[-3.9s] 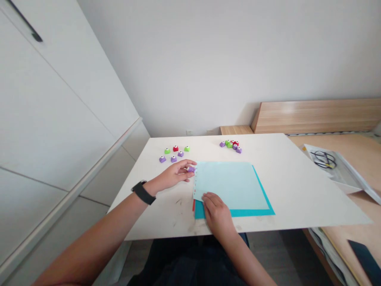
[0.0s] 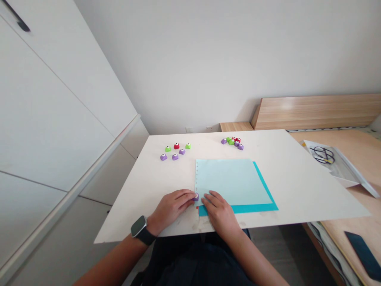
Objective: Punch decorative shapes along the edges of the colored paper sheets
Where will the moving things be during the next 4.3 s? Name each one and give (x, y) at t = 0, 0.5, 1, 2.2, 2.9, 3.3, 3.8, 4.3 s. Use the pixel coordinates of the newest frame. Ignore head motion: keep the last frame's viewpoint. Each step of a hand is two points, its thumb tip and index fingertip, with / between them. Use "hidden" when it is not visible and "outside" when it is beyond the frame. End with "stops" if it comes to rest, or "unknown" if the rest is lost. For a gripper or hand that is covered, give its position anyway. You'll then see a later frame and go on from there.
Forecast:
purple craft punch: (196, 197) (196, 196) (195, 199) (168, 166) (171, 162) stops
purple craft punch: (224, 141) (224, 141) (224, 141) (224, 141) (224, 141) (225, 139) (194, 172) (189, 200)
left hand: (192, 203)/(198, 197) (192, 202)/(199, 198) (196, 200)/(201, 203) (171, 168)/(170, 160) (210, 151)/(210, 145) (227, 142)/(227, 138) (197, 177)/(198, 169) (193, 206)/(193, 197)
right hand: (211, 207)/(201, 200) (209, 207)/(201, 199) (208, 207)/(201, 201) (216, 197)/(211, 193) (210, 204)/(203, 199) (209, 204)/(204, 199) (210, 203)/(203, 199) (211, 206)/(201, 201)

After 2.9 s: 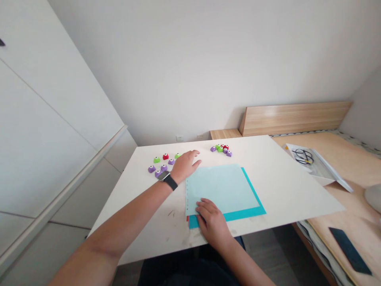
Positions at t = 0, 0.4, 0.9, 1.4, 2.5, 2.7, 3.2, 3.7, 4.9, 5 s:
purple craft punch: (213, 149) (214, 147) (183, 183) (178, 214) (182, 212) stops
left hand: (199, 160)/(199, 154) (216, 150)/(216, 146) (187, 188)/(187, 179) (182, 219)/(182, 210) (184, 218)/(185, 209) (184, 219)/(185, 210) stops

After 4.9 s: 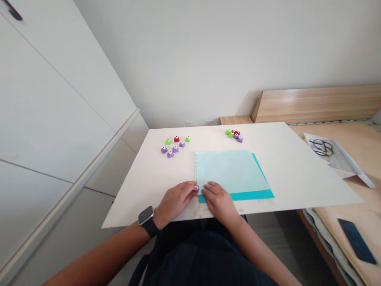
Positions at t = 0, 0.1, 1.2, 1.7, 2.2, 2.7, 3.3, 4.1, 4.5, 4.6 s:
light blue paper sheet: (229, 172) (229, 172) (229, 172) (220, 164) (225, 168) (227, 167) (227, 168) (246, 163) (239, 171) (239, 171)
purple craft punch: (196, 189) (195, 189) (194, 188) (196, 184) (196, 182) (196, 186) (167, 156) (170, 157) stops
left hand: (195, 194)/(199, 189) (195, 193)/(198, 188) (197, 193)/(198, 185) (198, 189)/(200, 182) (199, 186)/(199, 177) (198, 189)/(200, 183) (172, 159)/(171, 154) (195, 167)/(194, 167) (199, 194)/(205, 186) (196, 198)/(206, 189)
right hand: (208, 196)/(201, 192) (207, 196)/(201, 192) (208, 197)/(200, 189) (208, 195)/(201, 185) (206, 194)/(201, 185) (208, 192)/(203, 189) (210, 191)/(204, 187) (232, 181)/(226, 176) (219, 191)/(212, 187) (219, 191)/(212, 187)

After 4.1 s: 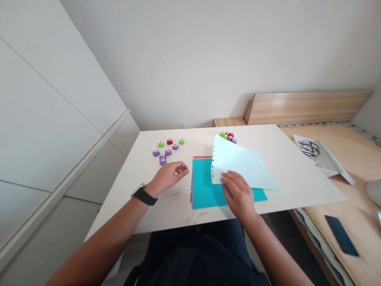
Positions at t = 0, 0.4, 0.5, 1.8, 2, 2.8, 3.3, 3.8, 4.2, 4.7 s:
light blue paper sheet: (240, 166) (233, 174) stops
purple craft punch: (234, 141) (234, 141) (234, 141) (234, 141) (234, 141) (234, 141) (231, 143) (219, 146) (191, 185) (195, 190)
left hand: (189, 171)/(187, 171) (193, 199)/(200, 191) (190, 204)/(200, 193) (176, 193)/(176, 174) (180, 186)/(182, 168) (234, 141)/(237, 138) (230, 143)/(231, 145) (218, 150)/(220, 145) (195, 188)/(194, 185) (197, 195)/(195, 189)
right hand: (227, 185)/(221, 180) (214, 195)/(207, 192) (214, 195)/(207, 191) (213, 195)/(207, 192) (214, 195)/(207, 192) (212, 195)/(207, 190) (212, 196)/(207, 191) (213, 196)/(207, 192) stops

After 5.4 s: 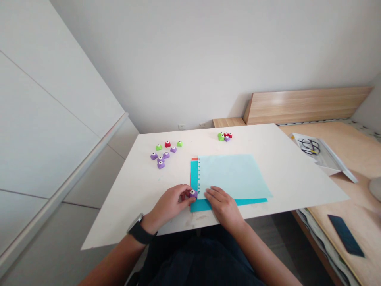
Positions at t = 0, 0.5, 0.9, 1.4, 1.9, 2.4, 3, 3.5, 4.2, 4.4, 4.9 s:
purple craft punch: (193, 194) (193, 194) (193, 194) (193, 194) (193, 194) (195, 198) (196, 198) (197, 197) (198, 197) (199, 198) (182, 190)
left hand: (195, 199)/(193, 194) (195, 200)/(193, 196) (194, 200)/(193, 194) (194, 200)/(193, 194) (195, 200)/(194, 194) (197, 204)/(196, 198) (196, 203)/(195, 196) (196, 203)/(197, 195) (200, 200)/(203, 202) (198, 203)/(201, 201) (181, 194)/(183, 182)

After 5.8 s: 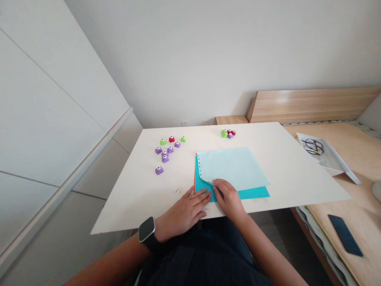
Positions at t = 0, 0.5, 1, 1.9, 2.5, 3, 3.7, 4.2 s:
purple craft punch: (159, 170) (159, 170) (159, 170) (159, 170) (159, 170) (157, 158) (160, 154) (160, 154)
green craft punch: (224, 134) (224, 134) (224, 134) (212, 135) (179, 182) (165, 164) (194, 190) (196, 189)
left hand: (205, 214)/(215, 198) (178, 171)/(183, 160) (215, 142)/(214, 132) (214, 140)/(214, 135) (182, 187)/(183, 180) (166, 168)/(168, 162) (197, 194)/(197, 186) (198, 193)/(197, 185)

